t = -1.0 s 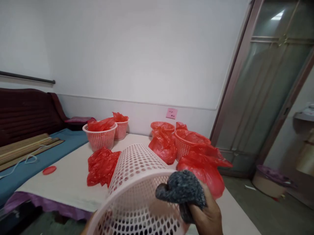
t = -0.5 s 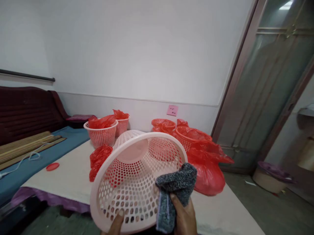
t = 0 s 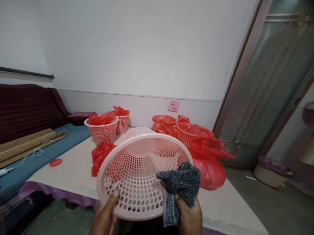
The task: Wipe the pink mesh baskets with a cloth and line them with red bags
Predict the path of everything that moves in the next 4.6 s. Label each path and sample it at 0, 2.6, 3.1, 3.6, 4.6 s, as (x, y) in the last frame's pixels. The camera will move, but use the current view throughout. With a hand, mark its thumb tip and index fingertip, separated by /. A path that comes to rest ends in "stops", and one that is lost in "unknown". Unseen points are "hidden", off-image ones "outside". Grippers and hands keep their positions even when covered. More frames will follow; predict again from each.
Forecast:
pink mesh basket: (143, 174) hidden hidden hidden (173, 203)
dark grey cloth: (180, 186) (144, 197) (140, 193) (145, 191) (145, 202)
right hand: (177, 191)/(180, 183) (150, 224)/(140, 199) (147, 210)/(139, 197) (150, 203)/(145, 190) (152, 229)/(141, 214)

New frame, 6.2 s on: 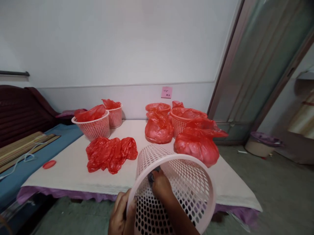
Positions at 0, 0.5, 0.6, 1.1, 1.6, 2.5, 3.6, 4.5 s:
pink mesh basket: (170, 191) (171, 191) (170, 191) (169, 190) (168, 188) (180, 192) (180, 194) (181, 194)
dark grey cloth: (153, 176) (151, 177) (143, 189) (148, 204) (148, 206) (153, 204) (172, 188) (167, 191)
left hand: (133, 198)/(137, 188) (134, 194)/(137, 185) (134, 193)/(137, 184) (133, 181)/(135, 172) (132, 165)/(134, 159) (141, 189)/(142, 184) (142, 192)/(141, 185) (145, 191)/(143, 187)
right hand: (156, 183)/(151, 176) (154, 190)/(147, 180) (148, 198)/(140, 186) (162, 231)/(152, 220) outside/(151, 222) (157, 197)/(157, 188) (170, 185)/(171, 170) (166, 191)/(161, 177)

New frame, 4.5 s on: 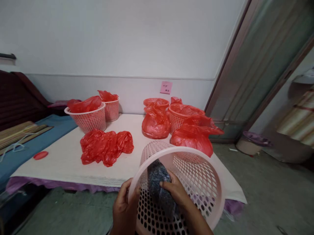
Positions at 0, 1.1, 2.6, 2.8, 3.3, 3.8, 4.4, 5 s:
pink mesh basket: (176, 187) (174, 191) (177, 189) (177, 189) (172, 180) (168, 184) (172, 186) (172, 187)
dark grey cloth: (161, 184) (157, 189) hidden (163, 205) (157, 198) (141, 185) (142, 182) (146, 175)
left hand: (139, 184)/(137, 180) (132, 177)/(134, 171) (139, 166)/(141, 159) (139, 166)/(141, 158) (139, 165)/(138, 161) (129, 178)/(131, 171) (134, 184)/(136, 174) (133, 184)/(135, 174)
right hand: (161, 184)/(156, 171) (168, 205)/(156, 197) unknown

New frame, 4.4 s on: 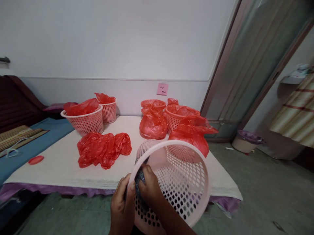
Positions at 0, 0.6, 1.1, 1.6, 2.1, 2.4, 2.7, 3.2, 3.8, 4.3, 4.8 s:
pink mesh basket: (169, 184) (169, 185) (169, 187) (166, 184) (165, 170) (164, 175) (166, 179) (166, 178) (164, 180) (165, 181) (164, 183)
dark grey cloth: (140, 182) (144, 176) (144, 195) (150, 200) (142, 175) (139, 178) (157, 180) (142, 170) (141, 166) (150, 173) (158, 198)
left hand: (132, 184)/(134, 174) (130, 184)/(133, 174) (131, 182)/(133, 174) (131, 164)/(132, 158) (134, 177)/(133, 170) (129, 179)/(130, 171) (130, 176)/(132, 169) (132, 181)/(134, 170) (130, 184)/(131, 174) (131, 183)/(133, 174) (131, 170)/(132, 161)
right hand: (143, 179)/(139, 163) (148, 188)/(141, 180) (146, 218)/(146, 214) (154, 221)/(149, 216) (141, 203)/(137, 185) (138, 205)/(133, 189) (165, 193)/(160, 194) (145, 185)/(138, 174) (142, 176)/(137, 163) (154, 186)/(150, 181) (160, 216)/(160, 219)

